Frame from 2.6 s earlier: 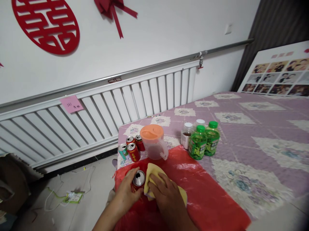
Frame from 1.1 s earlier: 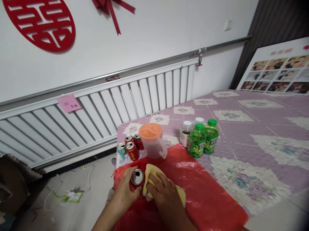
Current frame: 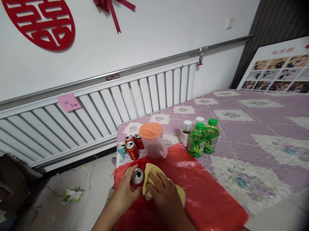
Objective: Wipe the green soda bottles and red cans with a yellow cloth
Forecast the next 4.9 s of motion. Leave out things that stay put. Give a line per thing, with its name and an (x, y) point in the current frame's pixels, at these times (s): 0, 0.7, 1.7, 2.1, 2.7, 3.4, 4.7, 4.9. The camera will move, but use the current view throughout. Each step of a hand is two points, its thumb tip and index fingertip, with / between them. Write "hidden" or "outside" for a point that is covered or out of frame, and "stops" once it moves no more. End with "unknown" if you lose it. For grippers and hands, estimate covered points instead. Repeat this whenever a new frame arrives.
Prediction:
yellow cloth: (158, 182) (159, 180) (161, 182) (161, 183) (160, 185) (162, 180) (161, 190) (161, 191)
left hand: (137, 187)/(138, 165) (135, 190)/(139, 166) (135, 190)/(139, 166) (137, 189)/(138, 166) (138, 187)/(139, 167) (135, 194)/(143, 169) (141, 189)/(140, 171) (140, 189)/(140, 170)
right hand: (149, 188)/(147, 185) (151, 186)/(147, 182) (154, 185)/(148, 180) (153, 186)/(148, 183) (150, 190)/(148, 188) (156, 181)/(150, 177) (159, 195)/(149, 188) (161, 199)/(149, 189)

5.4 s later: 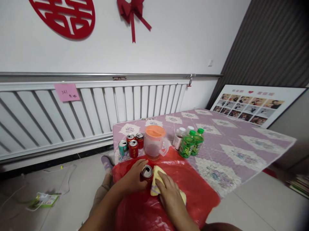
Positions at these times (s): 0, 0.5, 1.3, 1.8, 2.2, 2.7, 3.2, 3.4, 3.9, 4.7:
yellow cloth: (163, 184) (162, 186) (161, 197) (161, 197) (154, 202) (151, 205) (160, 187) (157, 192) (152, 203) (154, 201)
left hand: (145, 182)/(150, 163) (145, 182)/(151, 166) (145, 181)/(148, 165) (141, 179)/(151, 169) (142, 180)/(146, 167) (141, 179)/(145, 168) (142, 179)/(146, 167) (143, 179)/(146, 168) (144, 177)/(140, 170) (135, 179)/(147, 170)
right hand: (165, 192)/(154, 181) (162, 192)/(158, 172) (161, 207)/(152, 184) (161, 206)/(152, 183) (155, 217)/(144, 188) (148, 210)/(137, 193) (162, 195)/(152, 174) (157, 202)/(147, 180) (151, 215)/(140, 191) (156, 215)/(143, 189)

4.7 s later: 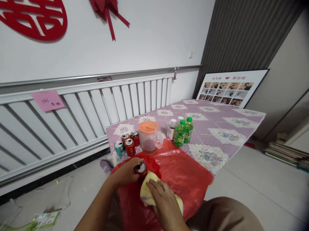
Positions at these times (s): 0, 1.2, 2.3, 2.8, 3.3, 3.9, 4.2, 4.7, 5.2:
yellow cloth: (157, 192) (160, 179) (153, 199) (163, 185) (157, 184) (156, 181) (156, 187) stops
left hand: (136, 176)/(146, 165) (139, 175)/(142, 162) (139, 175)/(141, 161) (138, 173)/(140, 157) (136, 174)/(144, 163) (137, 173)/(141, 160) (137, 174)/(141, 162) (139, 173)/(138, 161) (134, 172)/(141, 164)
right hand: (160, 204)/(145, 183) (162, 187)/(149, 171) (149, 204)/(138, 194) (167, 195)/(153, 177) (154, 189)/(143, 178) (149, 182)/(143, 174) (146, 186)/(143, 182) stops

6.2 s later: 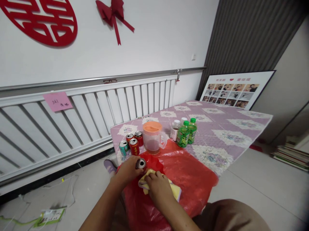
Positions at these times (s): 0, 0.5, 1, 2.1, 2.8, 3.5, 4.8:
yellow cloth: (159, 185) (157, 185) (159, 186) (157, 183) (155, 185) (158, 189) (183, 173)
right hand: (148, 183)/(146, 181) (145, 185)/(144, 181) (148, 183)/(145, 181) (145, 180)/(143, 179) (140, 182)/(139, 178) (142, 184)/(142, 182) (186, 151)/(183, 149)

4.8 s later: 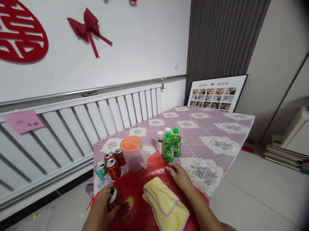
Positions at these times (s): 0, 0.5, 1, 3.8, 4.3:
red drink can: (113, 198) (134, 181) (168, 162) hidden (187, 153)
left hand: (114, 205)/(114, 184) (135, 187)/(132, 169) (169, 167)/(166, 153) (183, 195)/(186, 185) (183, 194)/(186, 185)
right hand: (169, 167)/(166, 165) (175, 162)/(173, 160) (178, 172)/(173, 159) unknown

